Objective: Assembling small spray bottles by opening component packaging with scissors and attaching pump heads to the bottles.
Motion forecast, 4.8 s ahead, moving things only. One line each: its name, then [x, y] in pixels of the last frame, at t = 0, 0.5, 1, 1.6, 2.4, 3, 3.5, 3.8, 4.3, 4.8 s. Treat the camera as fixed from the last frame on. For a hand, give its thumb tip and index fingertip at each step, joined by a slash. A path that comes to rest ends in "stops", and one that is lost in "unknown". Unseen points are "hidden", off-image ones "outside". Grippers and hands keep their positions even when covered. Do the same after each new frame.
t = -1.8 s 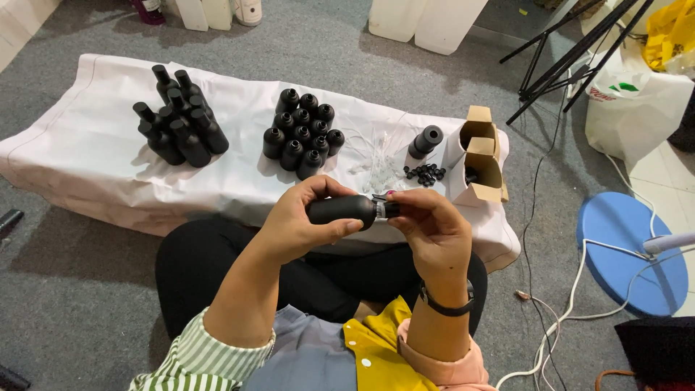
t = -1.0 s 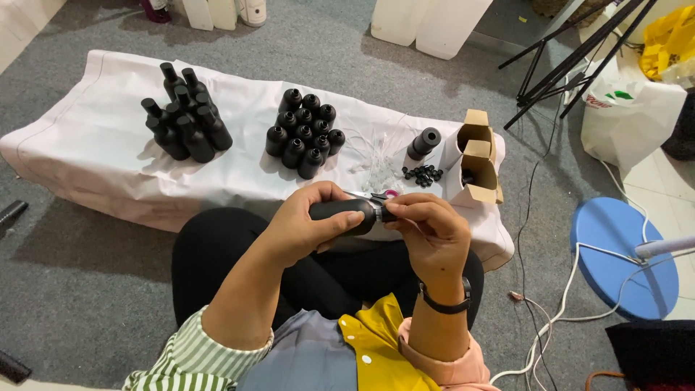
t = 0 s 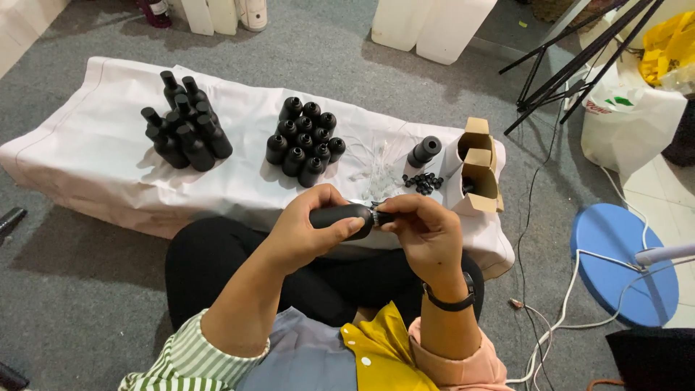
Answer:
black spray bottle: [343, 220] [359, 208] [358, 207] [356, 205] [354, 189] [357, 196] [355, 196] [331, 192] [316, 189] [336, 196]
black cylindrical pressing tool: [424, 152] [424, 152] [424, 152] [424, 152] [424, 152] [424, 152] [424, 152] [424, 152] [432, 143] [425, 190]
left hand: [357, 222]/[348, 214] [360, 185]/[363, 204] [365, 184]/[359, 204] [363, 186]/[357, 200] [346, 157]/[364, 188] [350, 164]/[371, 197] [347, 168]/[367, 197] [323, 164]/[341, 193] [314, 170]/[323, 180] [344, 202]/[339, 184]
right hand: [387, 214]/[383, 207] [402, 202]/[401, 169] [398, 192]/[390, 186] [391, 197]/[386, 189] [399, 177]/[399, 139] [396, 180]/[395, 170] [396, 188]/[397, 152] [431, 137]/[446, 109] [431, 149]/[444, 131] [459, 176]/[433, 177]

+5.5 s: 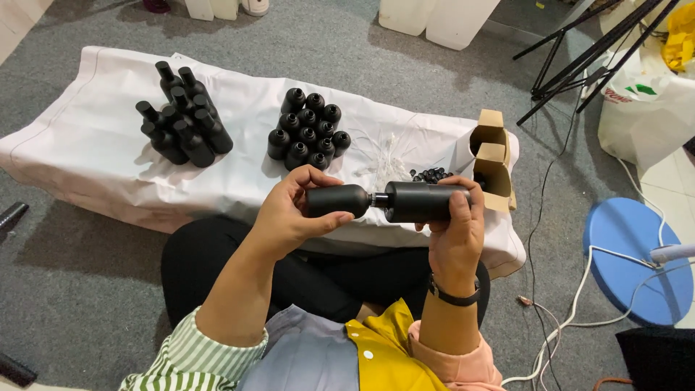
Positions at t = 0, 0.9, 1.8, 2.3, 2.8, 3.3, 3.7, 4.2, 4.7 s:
black spray bottle: [337, 202] [326, 185] [353, 208] [352, 215] [351, 219] [349, 223] [349, 223] [342, 207] [335, 223]
black cylindrical pressing tool: [425, 202] [366, 238] [363, 273] [359, 283] [358, 288] [358, 293] [359, 294] [384, 262] [399, 228]
left hand: [348, 219]/[339, 186] [306, 134]/[319, 149] [370, 152]/[363, 180] [373, 164]/[363, 189] [375, 169]/[364, 193] [373, 172]/[358, 199] [374, 172]/[356, 198] [333, 179]/[358, 171] [330, 247]/[334, 212]
right hand: [464, 192]/[450, 182] [368, 264]/[367, 223] [378, 283]/[357, 249] [383, 285]/[348, 257] [389, 281]/[339, 262] [394, 280]/[330, 272] [396, 270]/[333, 285] [413, 296]/[365, 249] [398, 251]/[389, 203]

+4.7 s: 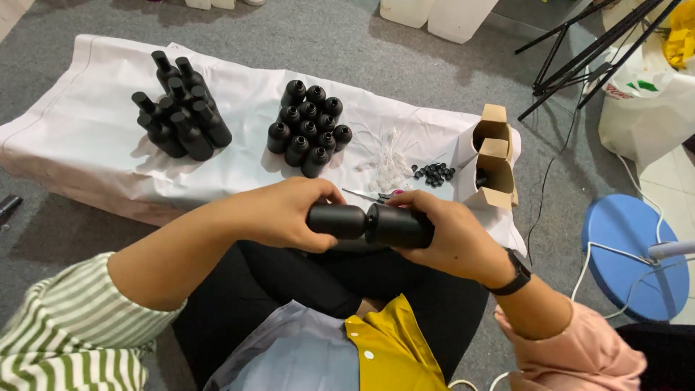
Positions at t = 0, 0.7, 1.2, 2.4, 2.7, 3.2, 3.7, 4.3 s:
black spray bottle: [336, 220] [346, 239] [353, 234] [346, 226] [344, 212] [378, 234] [371, 245] [366, 259]
black cylindrical pressing tool: [401, 226] [414, 242] [420, 236] [410, 229] [410, 195] [433, 171] [422, 193] [421, 207]
left hand: [330, 245]/[334, 209] [352, 259]/[339, 245] [355, 255]/[344, 240] [345, 244]/[341, 223] [356, 236]/[350, 220] [371, 216]/[400, 239] [389, 248]/[381, 257] [375, 256]/[375, 266]
right hand: [398, 249]/[390, 200] [399, 268]/[399, 214] [401, 265]/[405, 210] [411, 211]/[400, 210] [444, 194]/[412, 173] [454, 157]/[427, 130] [433, 172]/[416, 164] [468, 197]/[423, 180]

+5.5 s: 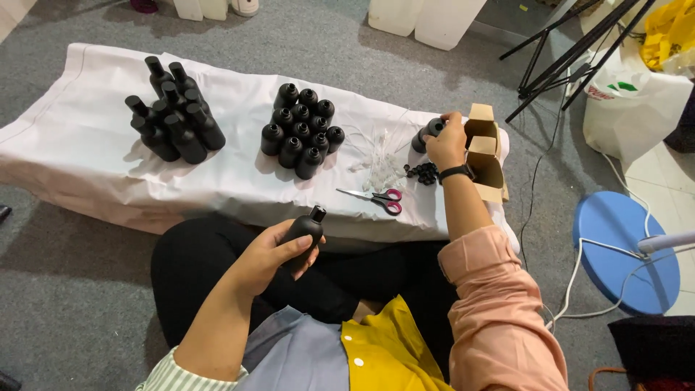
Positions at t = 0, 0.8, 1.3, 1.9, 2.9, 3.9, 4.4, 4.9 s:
black spray bottle: [302, 238] [342, 230] [356, 223] [364, 212] [367, 245] [347, 242] [355, 238] [351, 237]
left hand: [308, 236]/[317, 239] [338, 221]/[357, 236] [365, 229]/[370, 213] [367, 212]/[362, 196] [358, 212]/[367, 209] [347, 214]/[344, 210] [344, 208]/[351, 205] [332, 202]/[347, 200]
right hand: [427, 137]/[445, 118] [378, 192]/[344, 188] [383, 200]/[367, 191] [373, 222]/[370, 184] [375, 226]/[350, 242] [380, 220]/[332, 237] [385, 232]/[351, 216] [373, 243]/[354, 216]

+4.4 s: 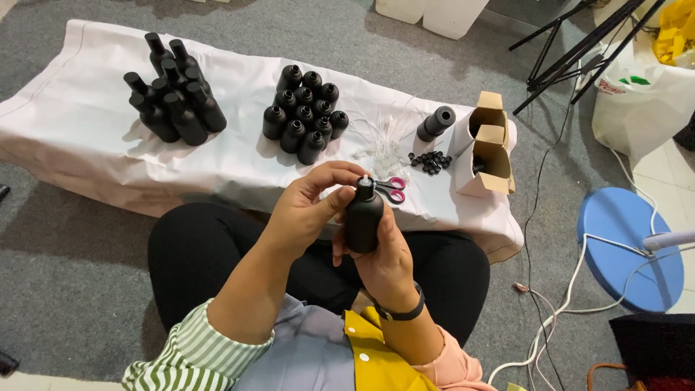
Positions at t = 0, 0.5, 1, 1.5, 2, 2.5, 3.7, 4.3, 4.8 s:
black spray bottle: [363, 219] [358, 219] [368, 215] [368, 213] [366, 213] [364, 210] [360, 208] [354, 201] [328, 185]
left hand: [352, 188]/[360, 185] [340, 182]/[355, 181] [360, 210]/[368, 177] [359, 207]/[364, 174] [366, 216]/[366, 172] [373, 221]/[362, 178] [366, 212]/[356, 178] [349, 203]/[359, 174] [342, 199]/[329, 161]
right hand: [393, 214]/[359, 197] [381, 225]/[362, 198] [378, 226]/[373, 200] [391, 220]/[366, 198] [396, 218]/[364, 198] [383, 226]/[367, 197] [371, 221]/[360, 193] [379, 207]/[362, 200] [417, 156]/[412, 146]

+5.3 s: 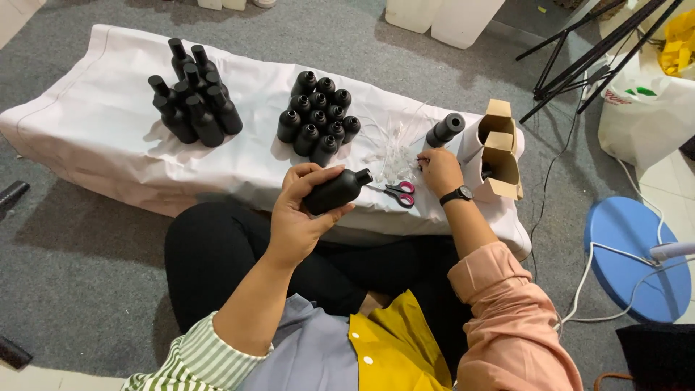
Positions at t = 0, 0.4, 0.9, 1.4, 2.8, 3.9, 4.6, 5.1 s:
black spray bottle: [333, 191] [328, 184] [354, 162] [346, 181] [348, 201] [357, 220] stops
small black spray nozzle: hidden [425, 151] [441, 122] [450, 178] [411, 186] [394, 200] [412, 193] [409, 199]
left hand: [355, 208]/[339, 170] [341, 195]/[319, 169] [334, 142]/[363, 157] [348, 186]/[339, 164] [360, 222]/[343, 191] [361, 226]/[356, 205] [353, 215]/[358, 199] [368, 228]/[364, 199]
right hand: [424, 160]/[419, 157] [423, 157]/[425, 146] [446, 127]/[454, 110] [463, 176]/[458, 170] [412, 192]/[415, 178] [392, 204]/[395, 189] [422, 196]/[409, 179] [424, 197]/[411, 189]

